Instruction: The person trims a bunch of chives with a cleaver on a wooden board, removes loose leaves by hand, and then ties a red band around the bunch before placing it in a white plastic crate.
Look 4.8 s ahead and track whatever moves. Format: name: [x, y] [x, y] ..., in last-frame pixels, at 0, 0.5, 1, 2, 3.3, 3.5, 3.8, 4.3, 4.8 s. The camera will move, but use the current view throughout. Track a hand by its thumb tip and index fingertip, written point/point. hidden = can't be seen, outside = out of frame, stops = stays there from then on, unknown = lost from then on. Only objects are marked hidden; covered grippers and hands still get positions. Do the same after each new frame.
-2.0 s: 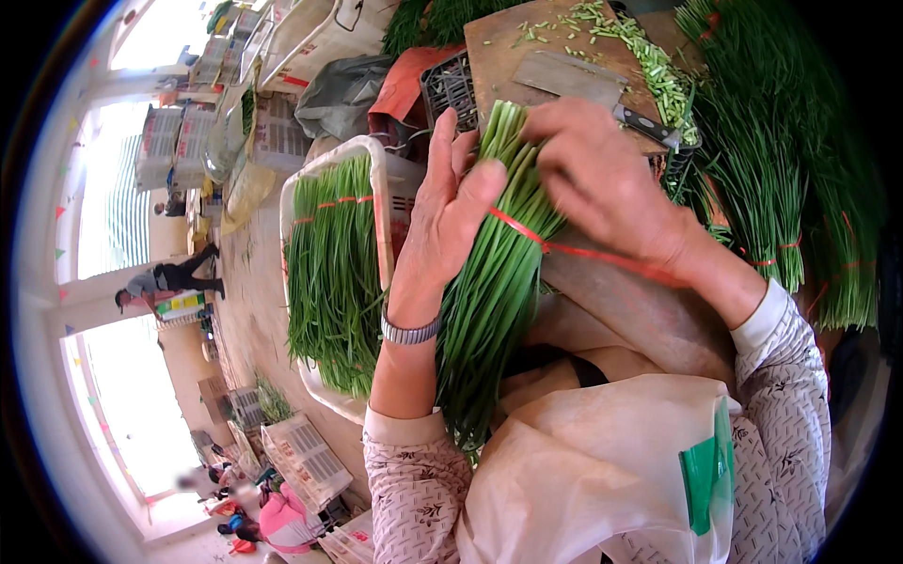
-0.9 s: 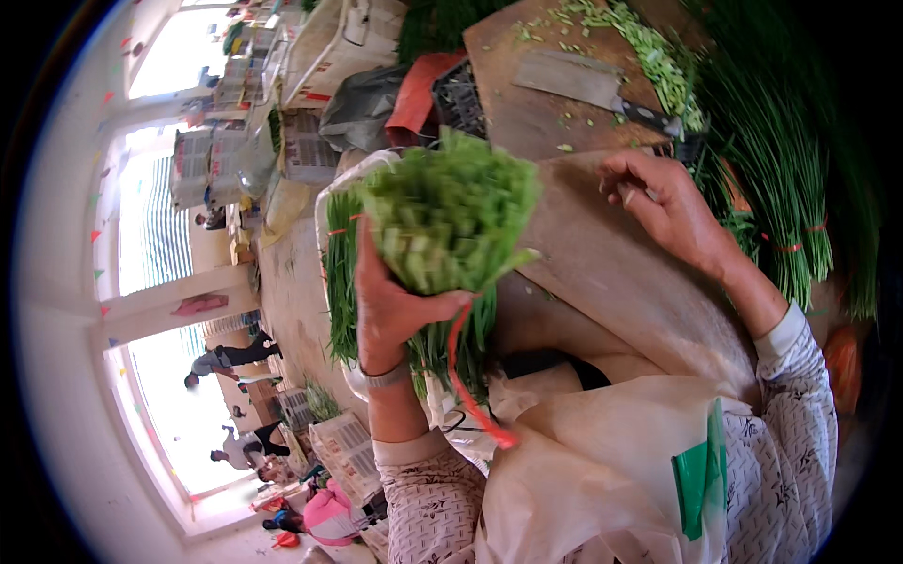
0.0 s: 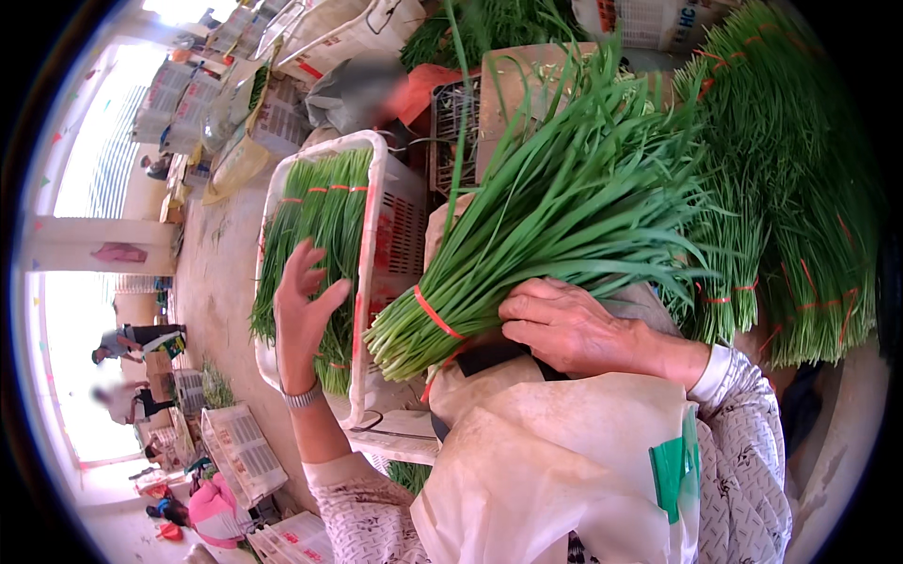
bunch of chives tied with a red band: [529, 233] [544, 232] [506, 224] [490, 183] [480, 227] [480, 227] [481, 223] [481, 210] [495, 221]
left hand: [343, 283]/[304, 240] [522, 273]/[497, 182] [465, 236]/[437, 174] [455, 233]/[409, 156] [454, 231]/[401, 164] [452, 231]/[401, 163] [453, 232]/[401, 165] [462, 231]/[419, 168] [460, 229]/[422, 167]
right hand: [531, 346]/[519, 334] [545, 339]/[536, 323] [544, 323]/[528, 279] [488, 283]/[489, 218] [554, 201]/[541, 184] [540, 208]/[530, 190] [538, 209]/[542, 203] [501, 236]/[504, 217] [514, 155]/[515, 141]

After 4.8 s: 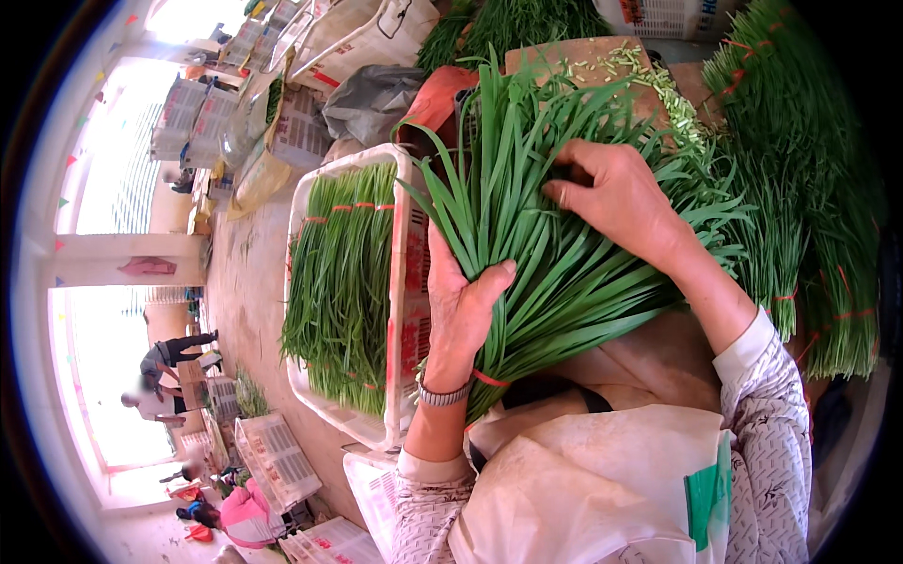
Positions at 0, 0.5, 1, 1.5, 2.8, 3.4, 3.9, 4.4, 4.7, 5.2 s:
bunch of chives tied with a red band: [543, 254] [555, 250] [584, 258] [531, 253] [526, 300] [516, 246] [562, 249] [545, 257] [528, 237] [552, 227]
left hand: [506, 264]/[461, 192] [516, 260]/[465, 181] [559, 255]/[536, 160] [473, 246]/[441, 172] [509, 389]/[520, 341] [540, 320]/[491, 240] [470, 252]/[504, 171] [467, 253]/[508, 189] [579, 287]/[536, 204] [600, 283]/[542, 189]
right hand: [562, 179]/[562, 161] [589, 152]/[604, 170] [718, 120]/[723, 109] [593, 383]/[593, 303] [603, 258]/[569, 189] [569, 279]/[563, 178] [652, 186]/[637, 172] [652, 273]/[648, 232] [535, 323]/[506, 117] [567, 229]/[538, 95]

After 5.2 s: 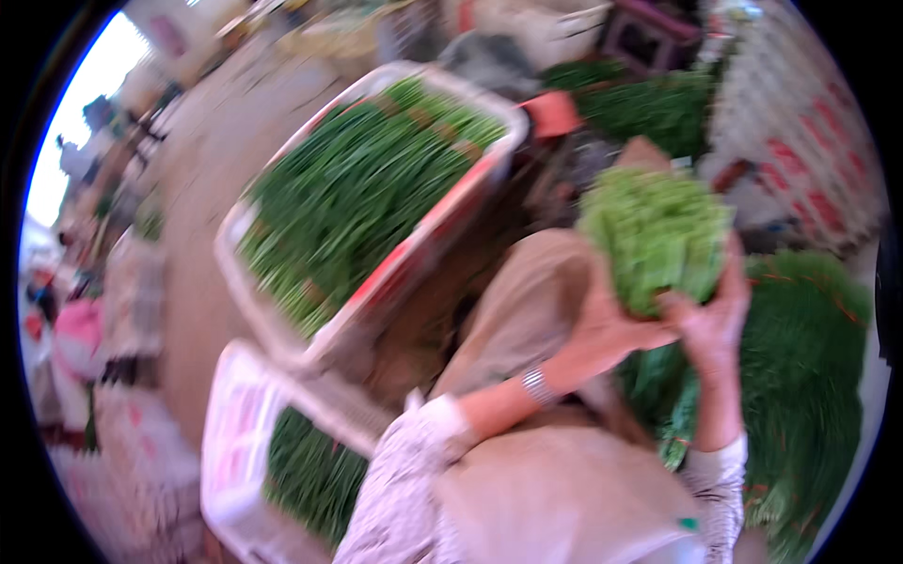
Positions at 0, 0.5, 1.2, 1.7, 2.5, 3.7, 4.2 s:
bunch of chives tied with a red band: [656, 282] [629, 282] [179, 486] [275, 445] [281, 434] [284, 430] [291, 436]
white plastic crate: [293, 465] [293, 465] [293, 465] [266, 455] [263, 431] [246, 434] [247, 454]
left hand: [678, 337]/[660, 254] [631, 277]/[593, 182] [182, 484]/[150, 447] [286, 430]/[278, 403] [325, 410]/[302, 382] [334, 381]/[316, 373] [327, 418]/[300, 412]
right hand: [668, 291]/[711, 210] [688, 309]/[698, 201] [373, 406]/[342, 365] [370, 434]/[350, 379] [375, 436]/[345, 382] [382, 432]/[353, 378] [389, 426]/[366, 372]

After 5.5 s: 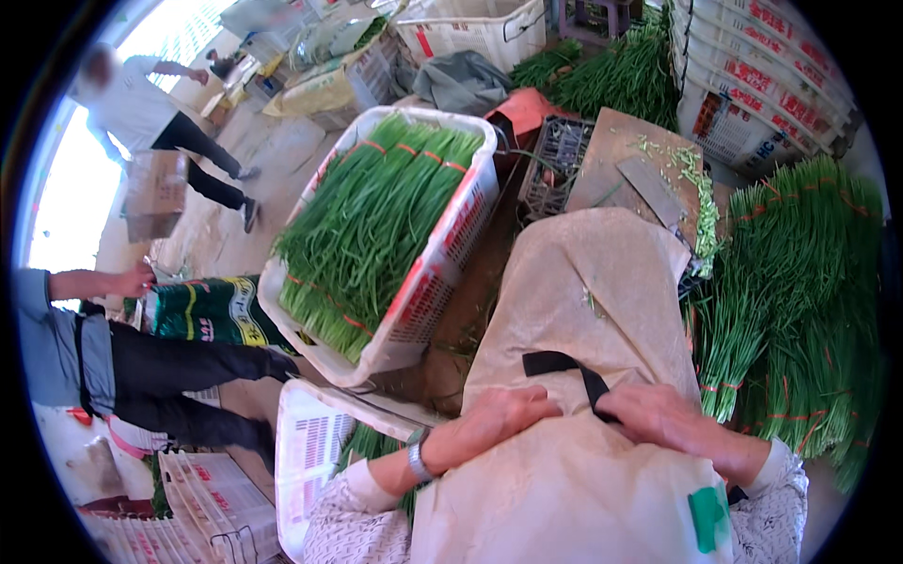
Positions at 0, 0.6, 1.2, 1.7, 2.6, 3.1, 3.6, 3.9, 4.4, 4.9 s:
left hand: [546, 431]/[556, 419] [553, 410]/[563, 403] [558, 400]/[577, 399] [607, 379]/[612, 375] [625, 354]/[619, 358] [608, 351]/[609, 345] [353, 377]/[364, 377] [343, 453]/[343, 452] [358, 453]/[355, 454] [341, 464]/[337, 464]
right hand: [612, 433]/[598, 418] [595, 413]/[584, 406] [600, 410]/[592, 402] [613, 371]/[604, 361] [635, 333]/[628, 327] [644, 324]/[637, 320] [642, 314]/[636, 313] [646, 317]/[639, 314] [649, 317]/[643, 313] [648, 304]/[642, 300]

